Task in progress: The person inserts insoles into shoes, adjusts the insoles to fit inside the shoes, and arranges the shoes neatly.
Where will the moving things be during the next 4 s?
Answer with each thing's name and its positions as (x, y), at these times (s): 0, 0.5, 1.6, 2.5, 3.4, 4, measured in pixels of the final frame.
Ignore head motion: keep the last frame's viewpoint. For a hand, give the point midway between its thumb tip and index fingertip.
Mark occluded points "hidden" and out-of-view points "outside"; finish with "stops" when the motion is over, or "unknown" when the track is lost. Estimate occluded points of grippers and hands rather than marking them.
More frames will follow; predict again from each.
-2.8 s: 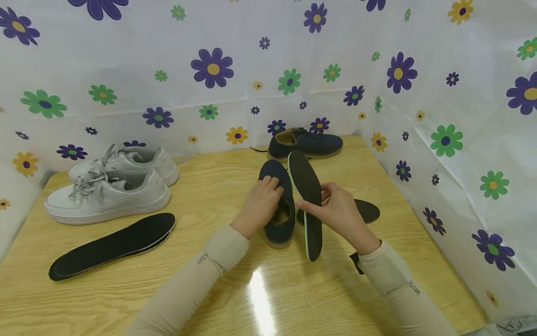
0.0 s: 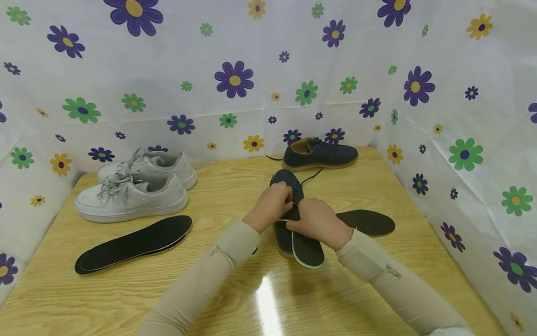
black insole: (300, 235) (296, 234) (289, 234) (290, 220) (288, 221) (287, 224)
right hand: (285, 220) (281, 216) (279, 227) (276, 235) (278, 223) (282, 224)

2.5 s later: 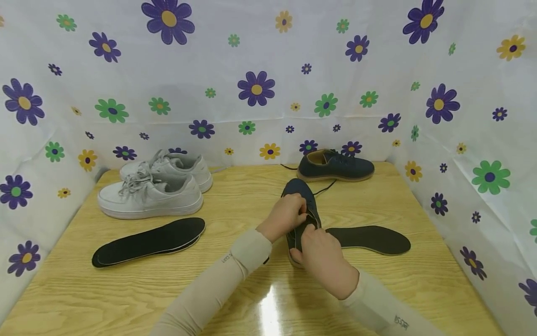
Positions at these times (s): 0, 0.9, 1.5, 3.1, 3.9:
right hand: (290, 244) (292, 232) (296, 233) stops

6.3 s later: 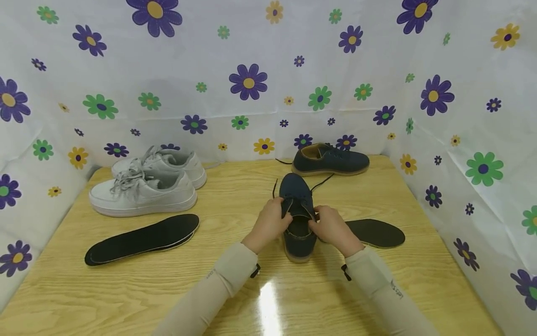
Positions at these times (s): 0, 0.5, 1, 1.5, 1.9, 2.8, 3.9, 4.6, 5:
navy lace-up shoe: (331, 161) (331, 161) (331, 161) (331, 161) (332, 161) (317, 160) (304, 158) (289, 158) (278, 161)
left hand: (278, 203) (286, 206) (285, 204) (284, 166) (295, 159) (285, 161) (272, 159) (257, 163) (245, 171)
right hand: (300, 212) (308, 214) (310, 217) stops

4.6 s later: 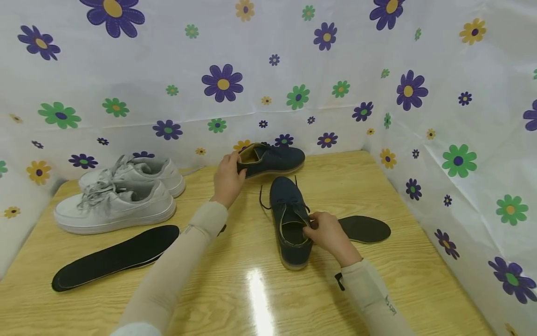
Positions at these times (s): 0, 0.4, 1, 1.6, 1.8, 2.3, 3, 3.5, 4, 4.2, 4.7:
navy lace-up shoe: (269, 160) (258, 164) (238, 178) (234, 185) (236, 188) (241, 193) (248, 204) (251, 209) (252, 212) stops
left hand: (237, 166) (225, 175) (210, 193) (207, 202) (211, 206) (226, 217) (242, 230) (249, 235) (253, 240) stops

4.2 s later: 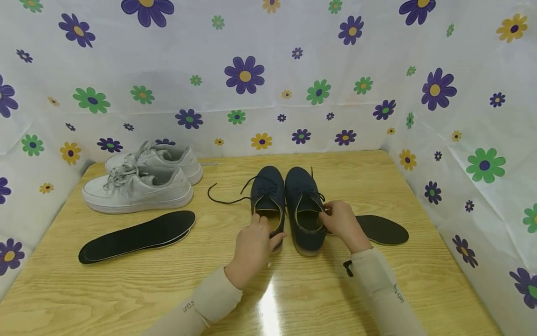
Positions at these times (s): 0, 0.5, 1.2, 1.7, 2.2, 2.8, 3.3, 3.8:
left hand: (268, 232) (269, 233) (269, 234) (265, 236) (266, 222) (258, 215) (256, 215) (249, 209)
right hand: (311, 206) (309, 207) (309, 207) (311, 207) (367, 217) (373, 226) (377, 224) (383, 215)

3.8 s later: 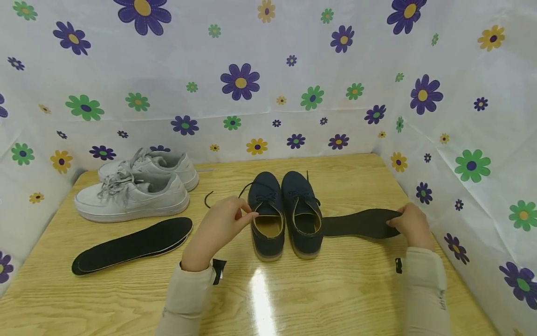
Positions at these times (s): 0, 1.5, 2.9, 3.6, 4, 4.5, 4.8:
black insole: (361, 224) (349, 184) (273, 202) (257, 186) (260, 185) (275, 191) (280, 201)
left hand: (247, 213) (253, 205) (256, 195) (236, 186) (230, 178) (228, 178) (247, 191)
right hand: (377, 216) (354, 175) (275, 203) (288, 185) (290, 188) (297, 191) (293, 196)

